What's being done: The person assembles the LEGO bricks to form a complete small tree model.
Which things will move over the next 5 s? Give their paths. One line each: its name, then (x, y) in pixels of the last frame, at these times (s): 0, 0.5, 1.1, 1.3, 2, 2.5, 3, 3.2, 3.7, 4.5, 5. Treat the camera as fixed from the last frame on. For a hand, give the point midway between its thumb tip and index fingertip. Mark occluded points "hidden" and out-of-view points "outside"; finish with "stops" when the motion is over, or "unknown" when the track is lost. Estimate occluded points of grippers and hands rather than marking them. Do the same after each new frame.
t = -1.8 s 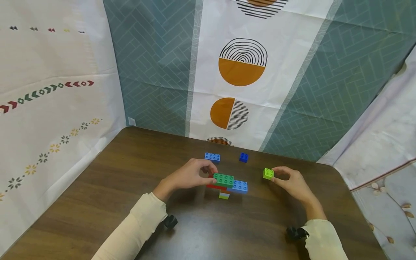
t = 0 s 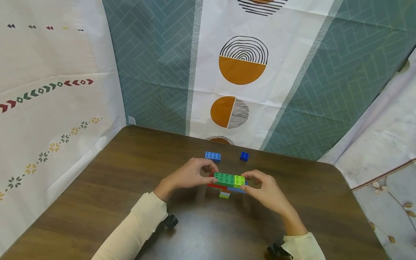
left hand: (215, 179) (215, 179) (216, 179) (215, 179) (216, 179) (216, 179) (216, 179) (216, 179) (208, 157) stops

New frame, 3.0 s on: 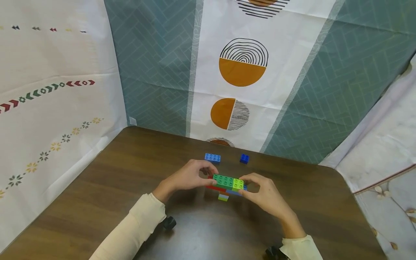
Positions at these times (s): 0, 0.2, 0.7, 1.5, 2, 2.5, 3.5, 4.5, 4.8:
light blue rectangular LEGO brick: (213, 157) (213, 157) (213, 157) (213, 157) (213, 158) (214, 159) (230, 172) stops
left hand: (215, 181) (214, 180) (207, 159) (210, 155) (208, 157) (209, 158) (223, 172) stops
right hand: (236, 187) (236, 187) (236, 187) (236, 187) (237, 187) (237, 186) (239, 181) (237, 175) (236, 175)

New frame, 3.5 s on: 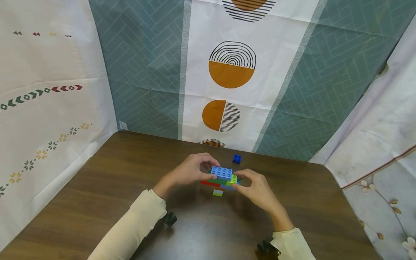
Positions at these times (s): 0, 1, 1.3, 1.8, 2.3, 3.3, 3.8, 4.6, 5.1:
right hand: (231, 181) (229, 176) (228, 175) (228, 176) (228, 175) (229, 175) (229, 171) (239, 152) (240, 158)

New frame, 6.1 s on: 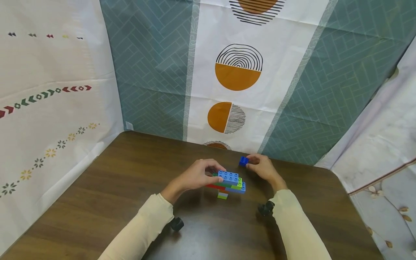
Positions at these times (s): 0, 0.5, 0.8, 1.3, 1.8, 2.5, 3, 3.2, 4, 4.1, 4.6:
dark blue square LEGO brick: (244, 161) (241, 160) (241, 159) (238, 168) (231, 173) stops
right hand: (245, 162) (243, 160) (243, 160) (240, 168) (233, 174) stops

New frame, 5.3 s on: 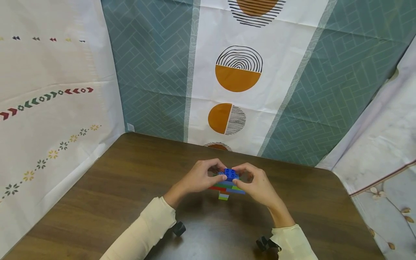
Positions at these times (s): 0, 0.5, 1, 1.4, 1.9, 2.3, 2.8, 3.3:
multicolored LEGO tree model: (226, 187) (226, 187) (227, 183) (228, 181) (228, 177) stops
lime green square LEGO brick: (237, 187) (236, 187) (238, 181) (238, 177) (239, 173) (237, 170) stops
light blue rectangular LEGO brick: (228, 181) (229, 181) (229, 175) (230, 171) (230, 165) (229, 163) (229, 165) (228, 167)
dark blue square LEGO brick: (230, 174) (231, 174) (230, 168) (231, 164) (231, 160) (230, 157) (229, 160) (228, 163)
left hand: (225, 175) (225, 174) (224, 171) (224, 169) (224, 164) stops
right hand: (231, 176) (231, 176) (232, 170) (233, 170) (234, 166) (233, 165) (231, 167) (230, 168)

